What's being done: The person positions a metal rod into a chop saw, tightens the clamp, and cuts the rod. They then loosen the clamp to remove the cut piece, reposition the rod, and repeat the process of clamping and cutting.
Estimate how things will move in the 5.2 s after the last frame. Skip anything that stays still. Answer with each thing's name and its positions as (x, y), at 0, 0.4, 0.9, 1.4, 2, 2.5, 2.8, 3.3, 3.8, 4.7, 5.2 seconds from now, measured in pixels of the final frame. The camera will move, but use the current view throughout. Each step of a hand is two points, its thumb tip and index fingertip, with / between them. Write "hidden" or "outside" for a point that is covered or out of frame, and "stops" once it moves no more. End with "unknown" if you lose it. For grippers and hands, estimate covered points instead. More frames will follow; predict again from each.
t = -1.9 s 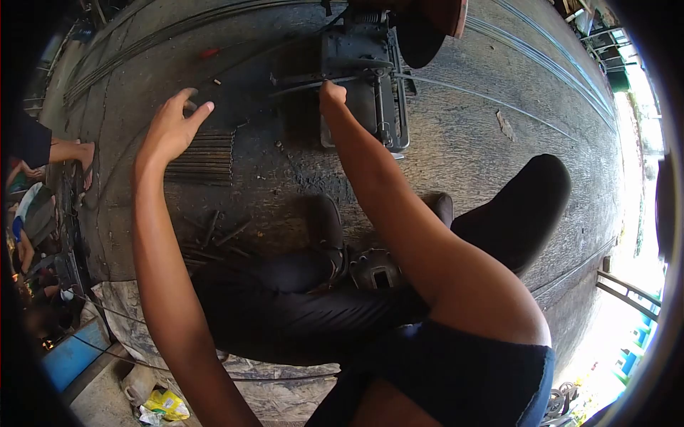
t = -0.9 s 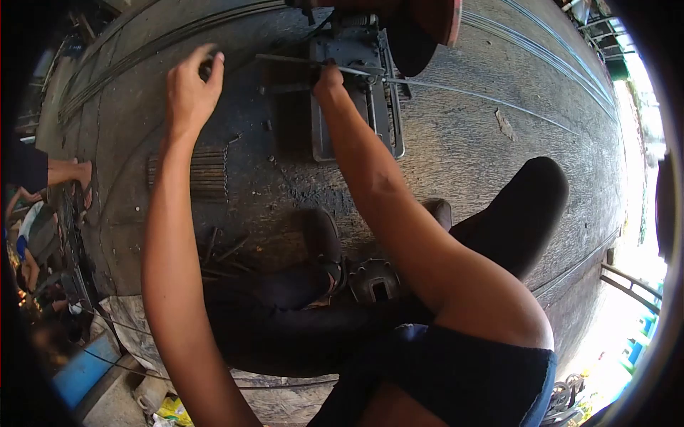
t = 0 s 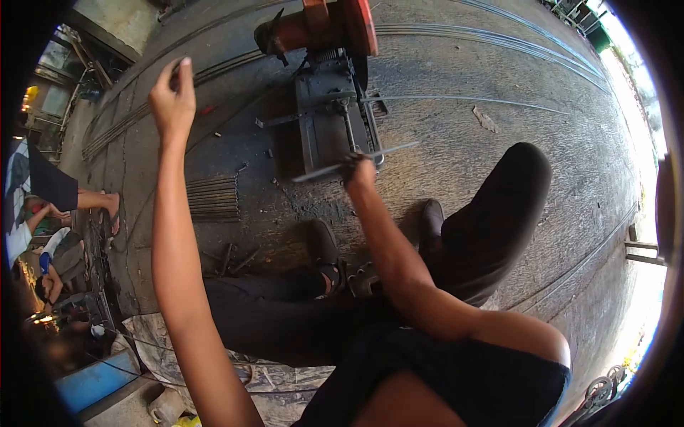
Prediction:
short steel rod: (356, 160) (435, 129) (418, 132) (407, 126) (404, 123) (401, 131) (408, 138) (407, 135) (414, 137) (405, 129) (403, 131)
left hand: (189, 58)/(183, 59) outside outside outside outside outside outside outside outside outside outside
right hand: (360, 152)/(356, 150) (436, 120)/(431, 120) (414, 126)/(411, 123) (403, 123)/(400, 123) (401, 121)/(398, 122) (393, 123)/(393, 127) (396, 117)/(386, 122) (399, 124)/(398, 117) (401, 123)/(400, 115) (394, 118)/(393, 111) (394, 125)/(396, 115)

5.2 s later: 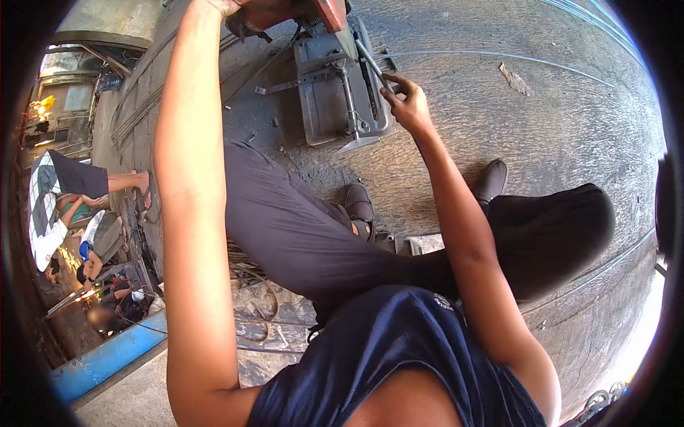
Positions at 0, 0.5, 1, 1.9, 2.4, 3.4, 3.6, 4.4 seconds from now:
right hand: (381, 90)/(386, 78) (376, 85)/(377, 73) (383, 84)/(378, 76) (382, 82)/(375, 75) (381, 81)/(381, 70) (377, 81)/(374, 72) stops

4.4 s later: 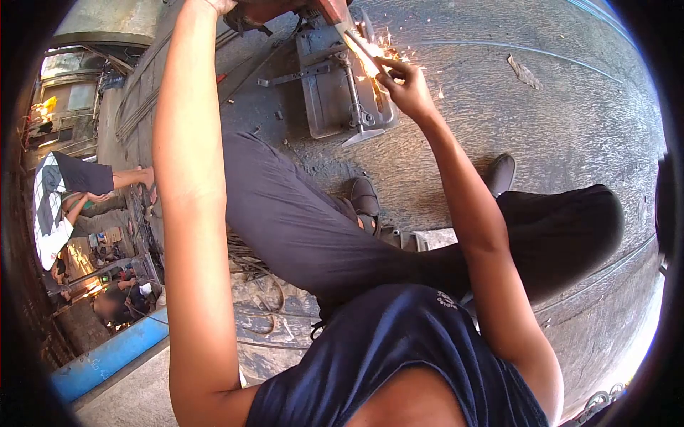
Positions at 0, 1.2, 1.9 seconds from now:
short steel rod: (394, 83) (404, 98) (400, 94)

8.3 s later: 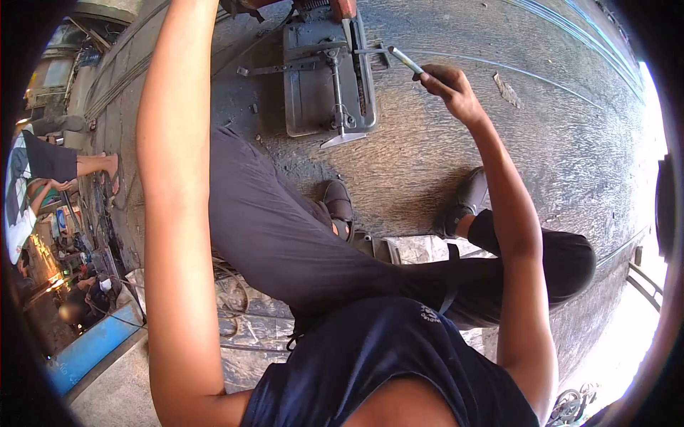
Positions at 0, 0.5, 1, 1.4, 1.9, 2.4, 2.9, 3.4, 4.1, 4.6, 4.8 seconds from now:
short steel rod: hidden hidden hidden (407, 100) (407, 101) (431, 103) (408, 104) (400, 93) (395, 92) (405, 103) (394, 98)

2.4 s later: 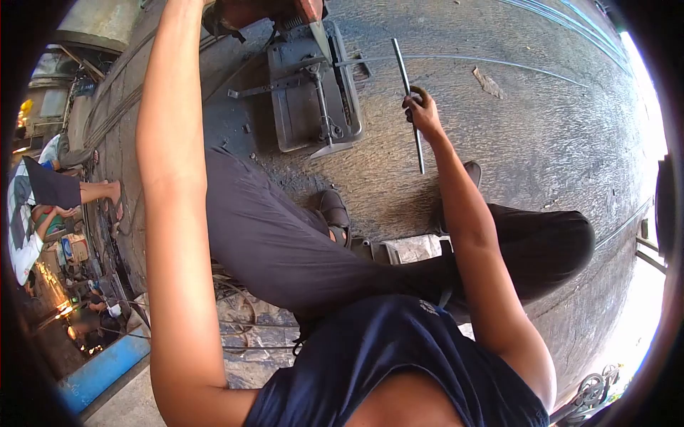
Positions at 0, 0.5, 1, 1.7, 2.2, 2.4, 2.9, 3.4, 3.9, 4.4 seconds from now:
short steel rod: (410, 105) (387, 108) (378, 99) (373, 98) (384, 107) (372, 104) (379, 106) (373, 114) (379, 115) (373, 112)
right hand: (404, 97)/(403, 90) (377, 94)/(371, 100) (368, 88)/(369, 96) (365, 89)/(367, 95) (365, 90)/(366, 80) (357, 99)/(358, 84) (362, 91)/(356, 81) (356, 95)/(356, 87) (361, 91)/(357, 84) (357, 93)/(352, 83)

